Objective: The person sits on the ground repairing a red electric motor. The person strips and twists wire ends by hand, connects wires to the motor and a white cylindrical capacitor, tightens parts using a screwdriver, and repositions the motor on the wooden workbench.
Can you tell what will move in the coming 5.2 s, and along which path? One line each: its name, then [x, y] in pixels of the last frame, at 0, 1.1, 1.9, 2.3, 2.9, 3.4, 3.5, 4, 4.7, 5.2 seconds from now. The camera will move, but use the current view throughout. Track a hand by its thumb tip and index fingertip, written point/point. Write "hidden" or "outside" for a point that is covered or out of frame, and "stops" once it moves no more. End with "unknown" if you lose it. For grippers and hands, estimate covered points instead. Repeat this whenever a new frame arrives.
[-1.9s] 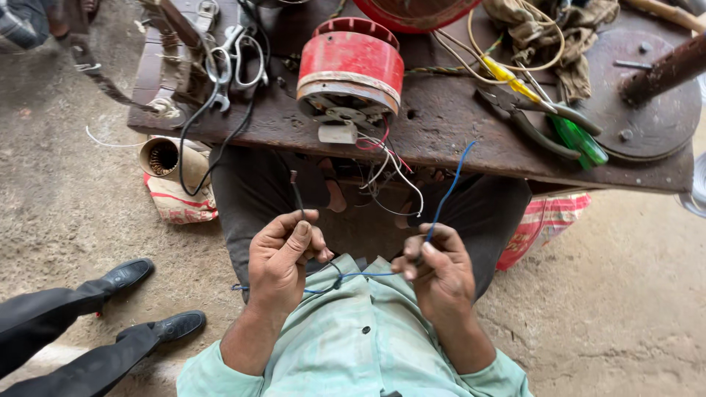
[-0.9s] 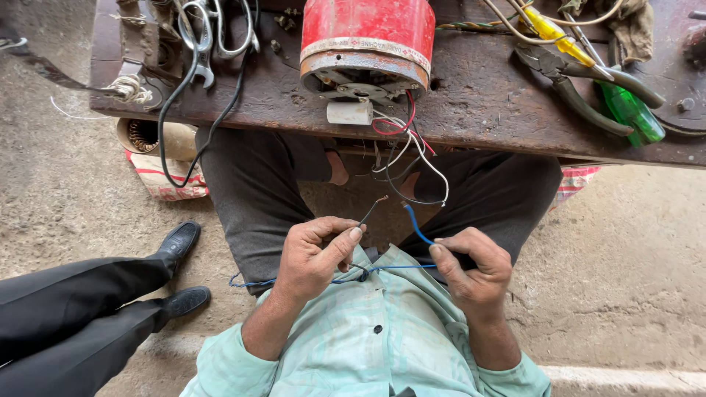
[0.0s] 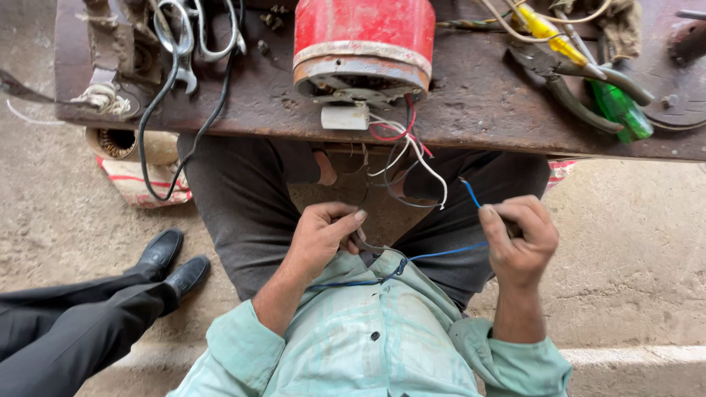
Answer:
blue and black twisted wire: [408, 259] [409, 240] [407, 239] [396, 237] [453, 231] [436, 258] [437, 260] [435, 245] [420, 226] [422, 230]
red electric motor: [363, 49] [363, 49] [363, 49] [363, 49] [363, 49] [363, 49] [367, 32] [349, 61] [348, 21] [352, 5]
left hand: [360, 216]/[365, 220] [365, 209]/[368, 214] [362, 209]/[363, 219] [344, 238]/[348, 242] [447, 240]/[444, 227] [322, 97]/outside [328, 102]/outside [382, 133]/[272, 44] [404, 96]/[282, 50] [219, 49]/outside
right hand: [484, 207]/[490, 211] [467, 170]/[478, 164] [465, 169]/[476, 162] [527, 210]/[519, 209] [444, 243]/[444, 232] [515, 233]/[512, 228] [512, 236]/[510, 229] [507, 217]/[505, 212] [493, 196]/[491, 192] [497, 201]/[494, 200]

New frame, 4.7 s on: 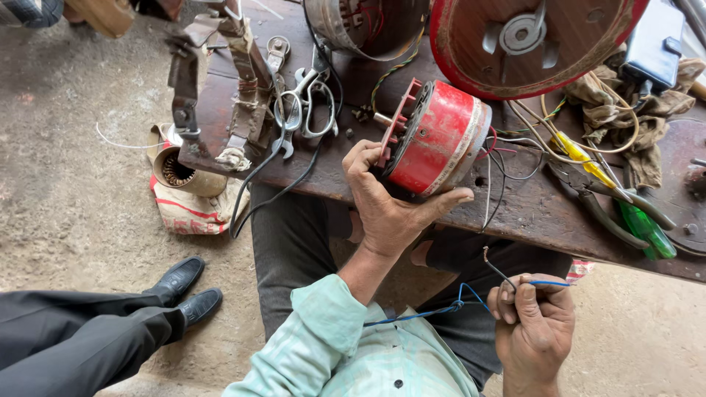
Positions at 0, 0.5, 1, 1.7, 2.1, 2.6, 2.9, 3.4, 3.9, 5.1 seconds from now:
blue and black twisted wire: [458, 303] [460, 307] [462, 316] [503, 306] [525, 311] [521, 309] [522, 307] [520, 305] [525, 314] [527, 311]
left hand: [467, 196]/[381, 151] [342, 147]/[352, 90] [359, 60]/[378, 73] [427, 218]/[424, 216] [513, 216]/[527, 160] [479, 226]/[476, 211] [491, 237]/[506, 196] [508, 211]/[510, 191] [509, 180]/[517, 171] [470, 283]/[479, 258]
right hand: [529, 287]/[527, 283] [532, 292]/[530, 291] [531, 300]/[528, 297] [584, 289]/[598, 288] [622, 304]/[638, 310] [612, 299]/[626, 300] [617, 296]/[632, 296] [613, 291]/[627, 294] [619, 304]/[631, 305] [621, 294]/[634, 301]

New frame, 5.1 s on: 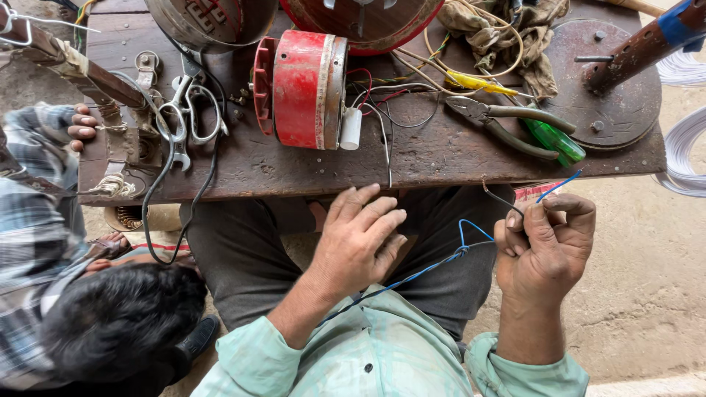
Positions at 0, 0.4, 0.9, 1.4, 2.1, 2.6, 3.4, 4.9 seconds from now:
blue and black twisted wire: [462, 249] [471, 250] [470, 255] [476, 290] [489, 311] [456, 296] [445, 297] [469, 309]
left hand: [401, 238]/[400, 212] [402, 266]/[397, 253] [379, 286]/[377, 278] [397, 305]/[390, 299] [433, 308]/[429, 295] [442, 289]/[444, 274] [427, 295]/[428, 282] [448, 307]/[447, 294]
right hand: [539, 206]/[551, 209] [530, 206]/[548, 211] [525, 212]/[543, 216] [538, 253]/[557, 258] [564, 284]/[588, 290] [521, 264]/[541, 266] [503, 262]/[520, 263] [530, 272]/[547, 278]

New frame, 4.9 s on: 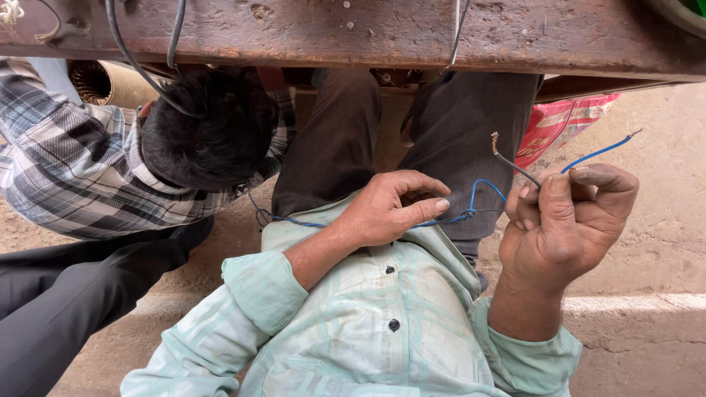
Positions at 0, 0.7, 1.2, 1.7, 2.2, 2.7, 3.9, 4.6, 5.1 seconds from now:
blue and black twisted wire: [470, 212] [474, 214] [476, 215] [475, 214] [471, 213] [469, 196] [449, 189] [469, 194] [470, 140]
left hand: [444, 207]/[445, 194] [448, 208]/[448, 195] [450, 208]/[450, 195] [448, 206]/[448, 194] [445, 204]/[445, 191] [443, 182]/[447, 172] [433, 145]/[444, 154] [434, 145]/[443, 149] [432, 127]/[443, 136]
right hand: [560, 173]/[580, 182] [561, 177]/[580, 184] [561, 178]/[583, 184] [559, 178]/[580, 184] [553, 176]/[572, 182] [553, 152]/[573, 154] [482, 145]/[493, 131] [530, 115]/[543, 98] [626, 8]/outside

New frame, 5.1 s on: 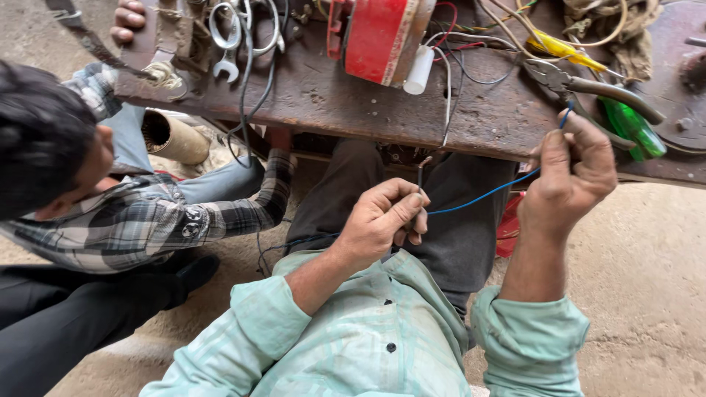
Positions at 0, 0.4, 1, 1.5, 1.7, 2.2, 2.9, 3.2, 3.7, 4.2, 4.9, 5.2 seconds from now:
blue and black twisted wire: [447, 211] [448, 198] [434, 188] [420, 192] [422, 198] [433, 179] [450, 169] [450, 170] [448, 169] [449, 169] [456, 166] [458, 165]
left hand: [416, 196]/[425, 205] [419, 194]/[428, 201] [407, 165]/[402, 175] [420, 155]/[404, 161] [421, 151]/[406, 155] [425, 155]/[406, 162] [425, 153]/[404, 164] [424, 156]/[402, 167] [423, 162]/[401, 173] [426, 159]/[409, 166] stops
right hand: [555, 132]/[564, 119] [534, 106]/[537, 97] [514, 104]/[517, 108] [540, 87]/[542, 85] [531, 89]/[535, 95] [516, 68]/[521, 57] [504, 69]/[508, 60] [504, 70]/[508, 61] [502, 71]/[508, 62] [504, 68]/[508, 62] [509, 72]/[511, 64] [514, 73]/[514, 62]

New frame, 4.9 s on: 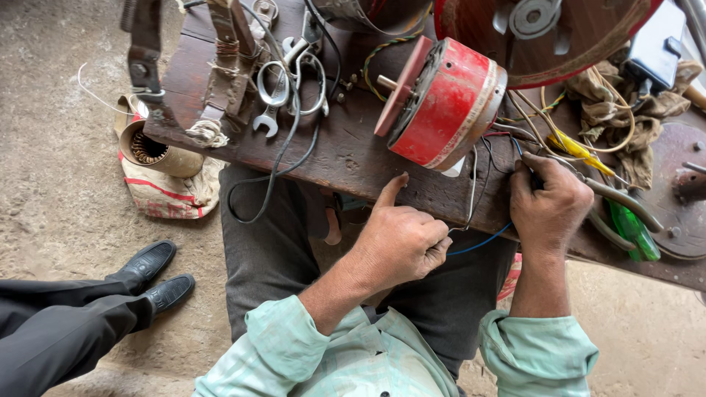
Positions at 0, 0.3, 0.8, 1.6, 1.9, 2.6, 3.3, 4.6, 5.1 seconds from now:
blue and black twisted wire: [469, 249] [470, 248] [470, 250] [441, 248] [442, 249] [444, 256] [500, 259] [529, 261] [548, 261]
left hand: [443, 241]/[429, 245] [443, 240]/[431, 244] [446, 242]/[431, 247] [425, 203]/[409, 215] [426, 203]/[410, 217] [423, 210]/[413, 217] [513, 243]/[517, 229] [534, 179]/[545, 183] [538, 177]/[551, 178]
right hand: [523, 168]/[526, 160] [527, 168]/[528, 158] [525, 167]/[528, 162] [521, 166]/[526, 158] [522, 166]/[525, 158] [554, 177]/[561, 168] [570, 189]/[575, 182] [573, 190]/[577, 181] [575, 187]/[578, 178]

